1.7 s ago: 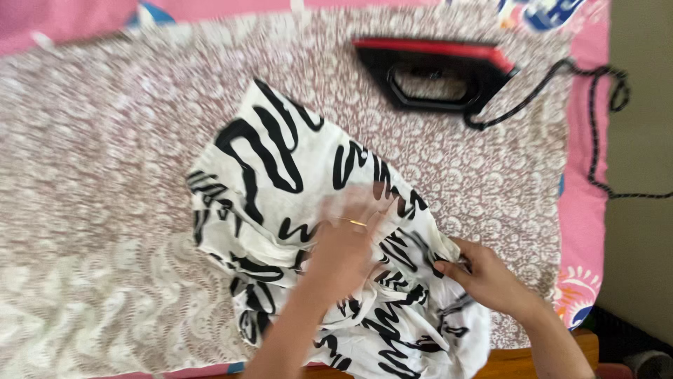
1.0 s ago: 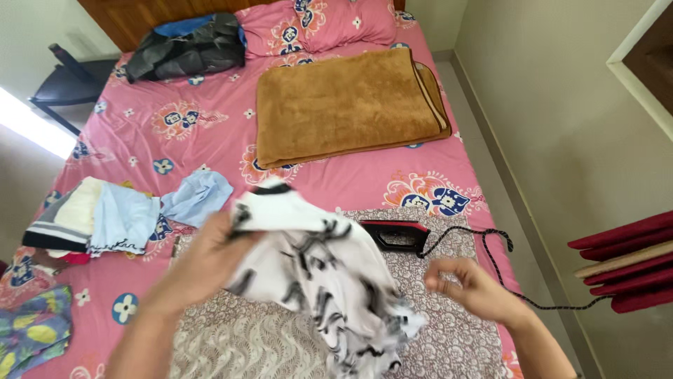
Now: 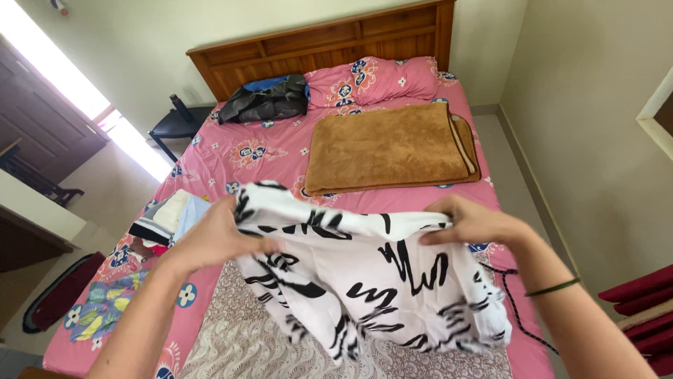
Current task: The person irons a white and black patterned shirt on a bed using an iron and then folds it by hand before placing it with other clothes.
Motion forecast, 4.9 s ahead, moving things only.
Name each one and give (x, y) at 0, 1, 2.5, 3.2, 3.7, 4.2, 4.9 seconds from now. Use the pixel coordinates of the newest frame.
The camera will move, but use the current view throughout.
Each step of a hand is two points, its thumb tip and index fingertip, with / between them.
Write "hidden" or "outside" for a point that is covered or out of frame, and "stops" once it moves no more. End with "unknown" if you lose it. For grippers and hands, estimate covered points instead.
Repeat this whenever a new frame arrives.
white and black patterned shirt: (368, 268) outside hidden (341, 307) (354, 304) (360, 316) (372, 315)
black and red iron: (426, 249) (426, 249) (426, 249) (426, 249) (426, 249) (409, 245) (428, 243)
left hand: (277, 242)/(275, 212) outside unknown
right hand: (423, 245)/(418, 233) outside unknown

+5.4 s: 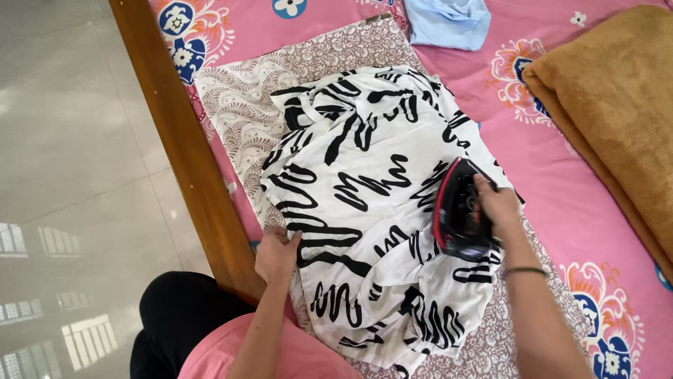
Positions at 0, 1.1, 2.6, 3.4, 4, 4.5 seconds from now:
white and black patterned shirt: (384, 211) (382, 210) (378, 213) (387, 214) (394, 195) (398, 202)
black and red iron: (465, 211) (462, 225) (436, 181) (450, 197) (436, 201) (400, 283)
left hand: (297, 232)/(283, 232) (244, 216)/(246, 222) (259, 242)/(264, 257) (282, 260)/(284, 260) (333, 302)/(335, 305) (347, 325)/(338, 322)
right hand: (477, 178)/(478, 203) (469, 195)/(478, 223) (442, 148)/(446, 172) (453, 166)/(460, 191) (431, 177)/(444, 203) (397, 293)/(409, 274)

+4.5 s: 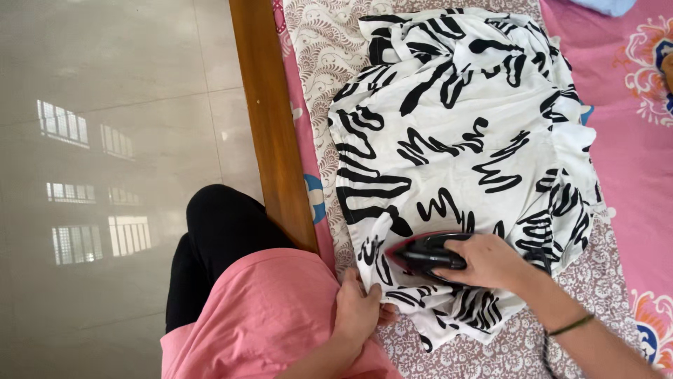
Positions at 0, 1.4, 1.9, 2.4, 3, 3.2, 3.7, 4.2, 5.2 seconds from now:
white and black patterned shirt: (463, 174) (455, 168) (457, 171) (447, 170) (437, 183) (448, 180) (452, 175) (433, 168) (436, 166)
black and red iron: (436, 258) (471, 223) (417, 249) (519, 211) (502, 185) (457, 244) (453, 244) (477, 173) (416, 207)
left hand: (380, 286)/(370, 280) (343, 245)/(339, 233) (334, 245)/(331, 232) (427, 313)/(425, 282) (421, 358)/(436, 356) (394, 295)/(399, 289) (343, 134)/(313, 135) (308, 91)/(301, 82) (311, 89)/(300, 87)
right hand: (439, 268)/(454, 252) (459, 247)/(476, 227) (410, 279)/(425, 257) (508, 185)/(528, 202) (506, 155)/(522, 183) (453, 214)/(477, 235) (450, 219)/(472, 241) (482, 146)/(503, 169) (406, 190)/(427, 201)

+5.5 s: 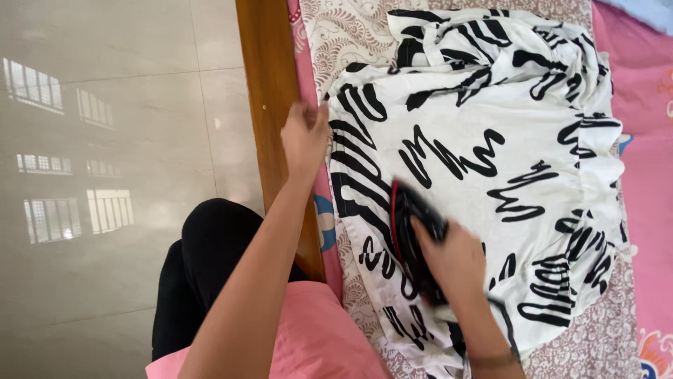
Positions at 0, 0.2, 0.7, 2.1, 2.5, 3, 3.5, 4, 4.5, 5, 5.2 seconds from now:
black and red iron: (421, 240) (399, 164) (391, 234) (355, 209) (346, 167) (343, 172) (362, 167) (360, 175) (352, 190) (346, 213) (338, 173)
left hand: (327, 108)/(316, 113) (337, 176)/(320, 176) (329, 204)/(325, 207) (328, 121)/(317, 124) (295, 107)/(294, 109) (281, 106)/(279, 102) (293, 105)/(283, 107) (292, 103)/(284, 107) (291, 106)/(283, 111) (288, 105)/(282, 109) (285, 105)/(277, 108)
right hand: (412, 220)/(437, 235) (389, 141)/(420, 152) (378, 210)/(404, 221) (343, 183)/(371, 197) (322, 147)/(351, 158) (319, 148)/(348, 163) (349, 139)/(378, 153) (345, 151)/(375, 166) (339, 167)/(369, 181) (325, 188)/(353, 204) (314, 151)/(342, 165)

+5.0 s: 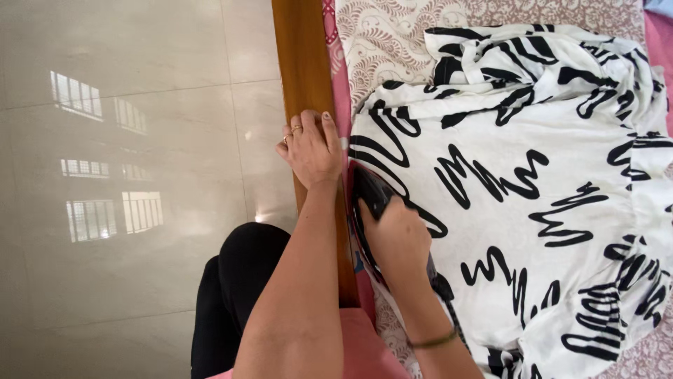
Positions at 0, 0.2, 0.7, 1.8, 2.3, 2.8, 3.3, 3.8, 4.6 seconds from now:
white and black patterned shirt: (513, 200) (513, 200) (513, 200) (513, 200) (513, 200) (513, 200) (513, 200) (513, 200) (508, 241)
black and red iron: (379, 223) (372, 182) (397, 200) (564, 208) (593, 242) (631, 186) (643, 181) (618, 221) (610, 258)
left hand: (324, 113)/(316, 116) (320, 113)/(312, 115) (319, 117)/(308, 122) (451, 185)/(434, 149) (451, 182)/(433, 145) (453, 186)/(434, 148) (453, 185)/(434, 147) (447, 189)/(431, 152) (422, 335)/(405, 324)
right hand: (359, 198)/(386, 214) (349, 161)/(375, 175) (383, 174)/(410, 188) (565, 180)/(597, 201) (595, 208)/(622, 227) (633, 159)/(665, 175) (644, 152)/(672, 170) (634, 188)/(656, 217) (635, 223)/(644, 253)

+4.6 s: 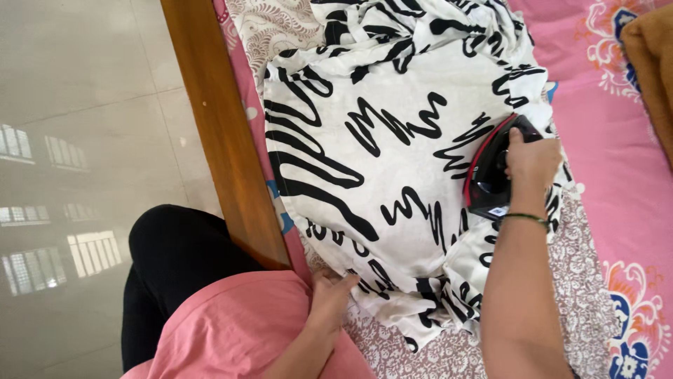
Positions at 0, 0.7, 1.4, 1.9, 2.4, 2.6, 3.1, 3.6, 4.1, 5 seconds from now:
white and black patterned shirt: (410, 163) (419, 166) (434, 167) (430, 170) (428, 162) (428, 161) (432, 170) stops
black and red iron: (500, 168) (467, 202) (434, 245) (412, 249) (383, 257) (388, 258) (381, 262) (521, 167) (452, 239) (517, 256)
left hand: (353, 274)/(340, 271) (366, 328)/(361, 311) (371, 348)/(346, 279) (367, 341)/(324, 262) (299, 294)/(269, 255) (323, 295)/(320, 271) (361, 309)/(361, 303) (410, 261)/(413, 221) (314, 191)/(278, 180) (315, 180)/(308, 192)
right hand: (510, 132)/(523, 158) (464, 204)/(479, 192) (430, 282)/(435, 253) (402, 287)/(408, 259) (370, 293)/(384, 269) (380, 290)/(394, 269) (365, 292)/(386, 276) (502, 148)/(542, 160) (437, 255)/(463, 241) (538, 281)/(546, 260)

